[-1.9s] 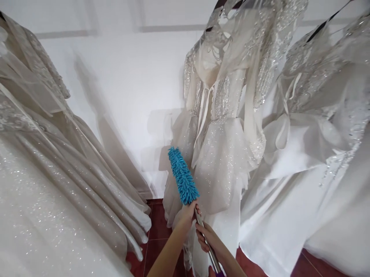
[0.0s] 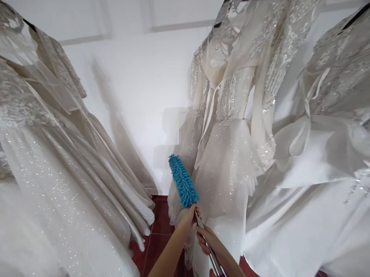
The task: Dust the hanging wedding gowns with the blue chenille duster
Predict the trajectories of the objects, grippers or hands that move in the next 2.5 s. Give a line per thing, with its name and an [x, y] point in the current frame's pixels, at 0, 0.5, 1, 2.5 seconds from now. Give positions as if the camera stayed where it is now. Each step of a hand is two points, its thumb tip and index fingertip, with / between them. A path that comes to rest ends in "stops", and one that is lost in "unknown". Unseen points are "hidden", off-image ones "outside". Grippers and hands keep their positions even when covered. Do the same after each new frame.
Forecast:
blue chenille duster: [187, 195] [196, 179] [193, 194] [192, 192]
left hand: [200, 201]/[196, 208] [207, 190]/[205, 195] [204, 200]/[202, 208] unknown
right hand: [193, 224]/[196, 229] [202, 212]/[204, 218] [199, 224]/[200, 227] [198, 221]/[202, 226]

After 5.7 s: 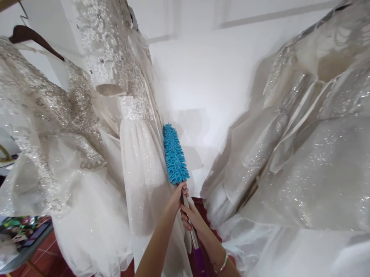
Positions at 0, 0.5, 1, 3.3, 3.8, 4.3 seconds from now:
blue chenille duster: [177, 169] [178, 187] [177, 182] [177, 172] [182, 189] [185, 199]
left hand: [188, 180]/[184, 186] [189, 195]/[183, 202] [187, 192]/[182, 198] [188, 186]/[183, 193] [192, 197]/[188, 205] [197, 204]/[191, 213]

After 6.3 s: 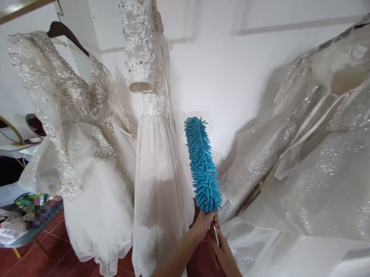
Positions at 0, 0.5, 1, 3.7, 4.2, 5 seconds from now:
blue chenille duster: [206, 187] [167, 186] [125, 185] [121, 151] [131, 173] [129, 161]

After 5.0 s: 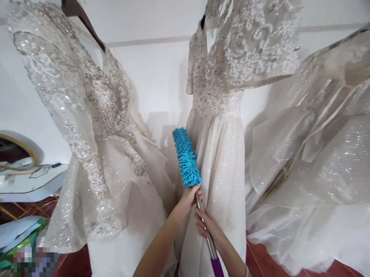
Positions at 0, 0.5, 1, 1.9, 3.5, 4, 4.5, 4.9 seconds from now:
blue chenille duster: [190, 172] [193, 176] [177, 192] [148, 186] [154, 188] [160, 206] [158, 186] [151, 190]
left hand: [203, 183]/[198, 190] [205, 186]/[201, 195] [190, 198]/[188, 205] [158, 196]/[155, 201] [164, 193]/[162, 201] [171, 213]/[167, 220] [168, 194]/[166, 200] [163, 196]/[160, 204]
right hand: [195, 207]/[195, 210] [199, 211]/[200, 217] [185, 224]/[191, 234] [144, 221]/[151, 232] [154, 218]/[159, 223] [161, 234]/[163, 242] [158, 219]/[163, 227] [151, 222]/[156, 228]

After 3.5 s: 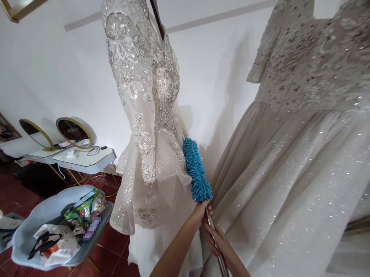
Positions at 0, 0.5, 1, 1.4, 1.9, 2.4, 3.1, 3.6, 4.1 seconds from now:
blue chenille duster: [200, 188] [204, 208] [209, 188] [199, 191] [203, 208] [206, 185] [199, 191] [200, 207] [210, 202]
left hand: [213, 197]/[208, 205] [215, 219]/[212, 226] [223, 201]/[218, 207] [213, 200]/[208, 208] [214, 219]/[212, 226] [220, 197]/[215, 203] [211, 199]/[207, 208] [212, 216]/[209, 224] [223, 215]/[219, 223]
right hand: [203, 222]/[205, 228] [209, 241]/[207, 249] [214, 228]/[215, 237] [203, 228]/[205, 234] [206, 242]/[206, 248] [212, 225]/[212, 234] [202, 226]/[203, 231] [204, 242]/[206, 249] [215, 243]/[217, 254]

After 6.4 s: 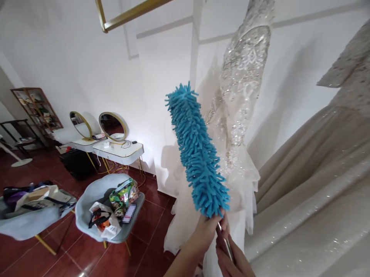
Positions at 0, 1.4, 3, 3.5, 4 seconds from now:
blue chenille duster: [204, 175] [186, 207] [185, 195] [184, 184] [185, 190]
left hand: [226, 209]/[223, 225] [197, 214]/[194, 219] [197, 200]/[194, 208] [195, 190]/[192, 196] [195, 195]/[192, 201]

